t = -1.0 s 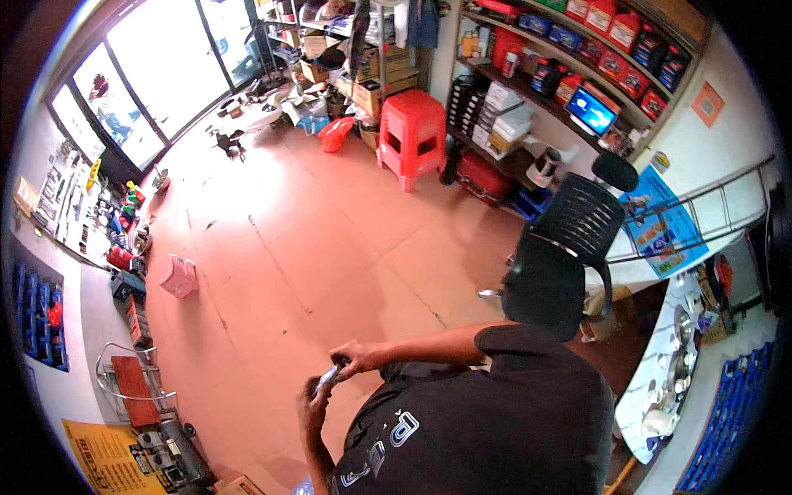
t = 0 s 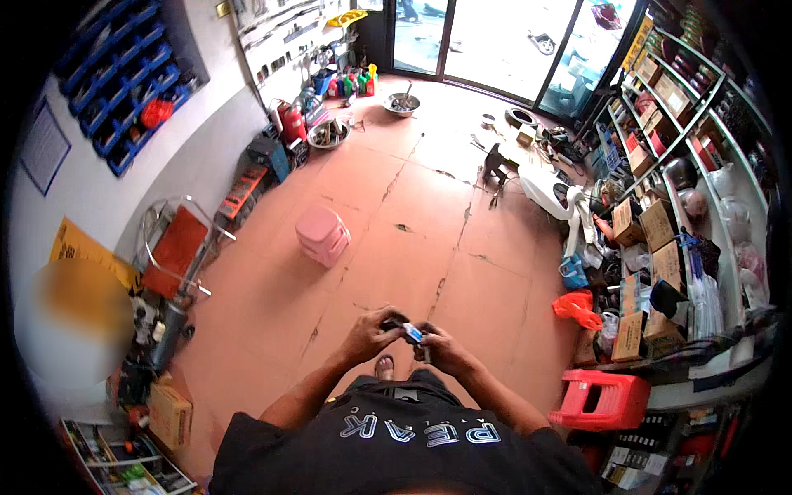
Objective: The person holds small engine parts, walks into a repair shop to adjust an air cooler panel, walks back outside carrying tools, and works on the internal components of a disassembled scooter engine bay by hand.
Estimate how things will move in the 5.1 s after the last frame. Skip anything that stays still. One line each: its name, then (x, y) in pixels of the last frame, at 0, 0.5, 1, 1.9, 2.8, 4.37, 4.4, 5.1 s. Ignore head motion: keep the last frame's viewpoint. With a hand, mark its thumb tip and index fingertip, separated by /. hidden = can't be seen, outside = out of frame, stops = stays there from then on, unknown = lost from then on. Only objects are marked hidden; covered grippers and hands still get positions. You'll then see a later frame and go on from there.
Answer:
small blue and white box: (413, 333) (446, 170) (445, 91) hidden (449, 62) (472, 139) stops
spark plug: hidden hidden hidden (498, 48) (505, 36) (495, 5) (494, 4) outside
metal socket wrench: (424, 350) (456, 191) (483, 109) (499, 52) (508, 38) (498, 6) (498, 6) outside
left hand: (401, 330)/(403, 323) (437, 159)/(439, 156) (439, 84)/(440, 85) (407, 89)/(406, 92) (450, 60)/(449, 62) (495, 4)/(494, 6) (495, 3)/(494, 4) outside
right hand: (421, 337)/(412, 332) (453, 175)/(445, 178) (455, 97)/(452, 102) (500, 49)/(496, 50) (508, 36)/(507, 38) (497, 5)/(497, 6) (497, 4)/(496, 5) outside

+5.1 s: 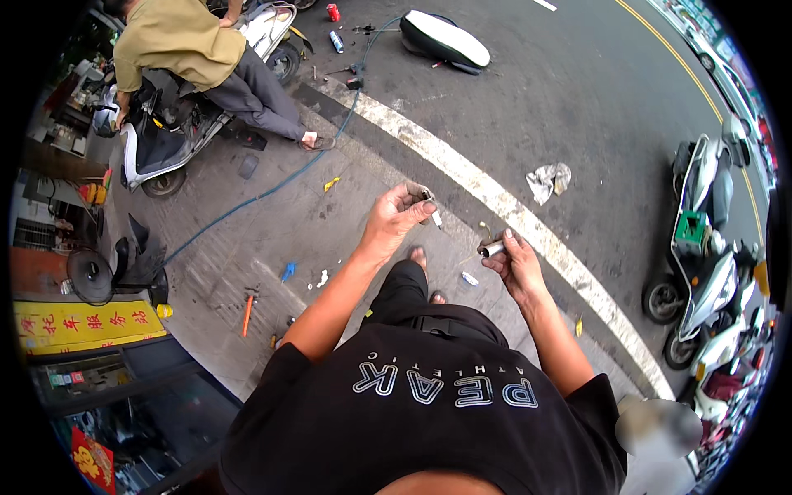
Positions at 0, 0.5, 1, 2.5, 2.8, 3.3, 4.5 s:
spark plug: (433, 213) (451, 40) outside hidden hidden hidden hidden
metal socket wrench: (493, 249) (507, 100) outside outside outside outside (203, 33)
left hand: (431, 206)/(427, 195) (449, 38)/(447, 37) outside outside outside outside (206, 31)/(203, 38)
right hand: (509, 230)/(497, 236) (517, 91)/(509, 97) outside outside outside outside (196, 36)/(199, 38)

